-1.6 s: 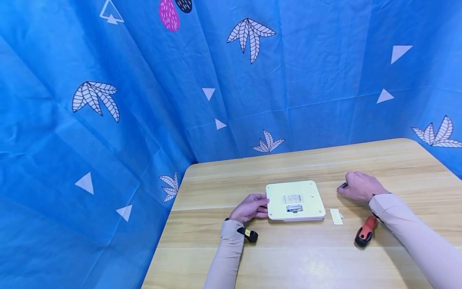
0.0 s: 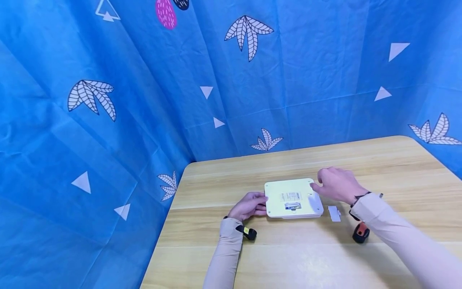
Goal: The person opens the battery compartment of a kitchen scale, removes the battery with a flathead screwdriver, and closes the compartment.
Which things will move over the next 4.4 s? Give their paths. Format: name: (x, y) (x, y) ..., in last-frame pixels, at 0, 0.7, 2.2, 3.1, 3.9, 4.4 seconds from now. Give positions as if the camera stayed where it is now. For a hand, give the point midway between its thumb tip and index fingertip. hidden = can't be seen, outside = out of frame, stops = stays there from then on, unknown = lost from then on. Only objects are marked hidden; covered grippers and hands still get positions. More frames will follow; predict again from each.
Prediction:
right hand: (316, 188) (298, 199) (294, 207) (291, 204) (287, 209) (292, 208)

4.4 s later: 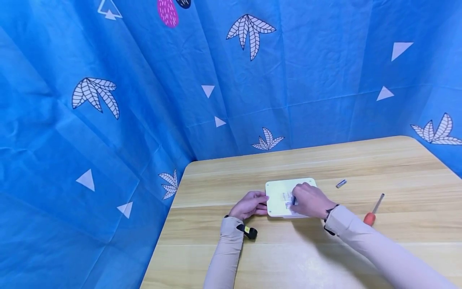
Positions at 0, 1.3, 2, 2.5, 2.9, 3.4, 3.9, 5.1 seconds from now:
small cylindrical battery: (294, 200) (319, 189) (338, 182) (349, 183) (349, 186) stops
right hand: (293, 208) (316, 197) (336, 190) (345, 189) (348, 191) (346, 193) (346, 193) (340, 189)

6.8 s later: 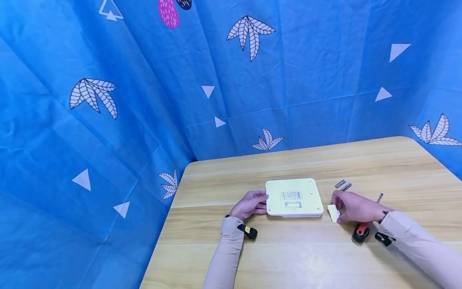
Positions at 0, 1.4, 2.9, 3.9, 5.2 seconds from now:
white battery cover: (334, 213) (338, 200) (292, 205) stops
right hand: (333, 216) (331, 199) (293, 203) (295, 210) (295, 212)

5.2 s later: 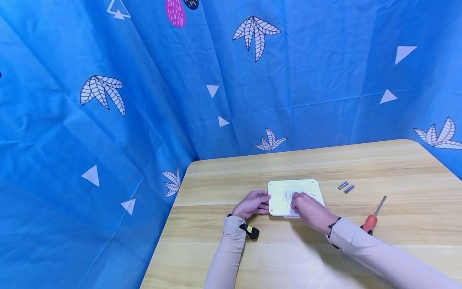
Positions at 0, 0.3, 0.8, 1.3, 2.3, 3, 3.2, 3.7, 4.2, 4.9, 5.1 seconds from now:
white kitchen scale: (296, 198) (296, 198) (296, 198) (296, 198) (296, 198) (294, 193) (293, 190) (291, 184) (291, 183) (293, 192) (292, 196)
white battery cover: (292, 208) (293, 207) (295, 205) (295, 205) (296, 206) (293, 203) (292, 200) (291, 195) (292, 192) hidden hidden
left hand: (268, 197) (269, 197) (269, 197) (269, 197) (268, 198) (266, 193) (264, 189) (264, 186) (264, 185) (264, 189) (264, 190)
right hand: (298, 213) (301, 212) (295, 200) (314, 186) (317, 197) (316, 190) (316, 187) (315, 182) (316, 183) (318, 191) (317, 194)

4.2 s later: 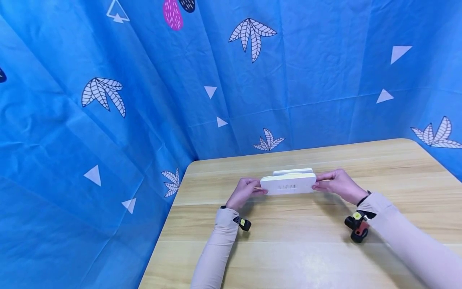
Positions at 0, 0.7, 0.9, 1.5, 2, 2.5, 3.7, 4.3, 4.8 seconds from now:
white kitchen scale: (288, 182) (290, 191) (289, 195) (290, 198) (291, 200) (291, 199) (290, 200) (287, 204) (291, 206)
left hand: (261, 184) (261, 188) (262, 189) (264, 192) (263, 191) (261, 185) (262, 193) (260, 206) (270, 212)
right hand: (312, 182) (314, 190) (313, 193) (314, 196) (313, 198) (316, 206) (315, 207) (312, 195) (305, 188)

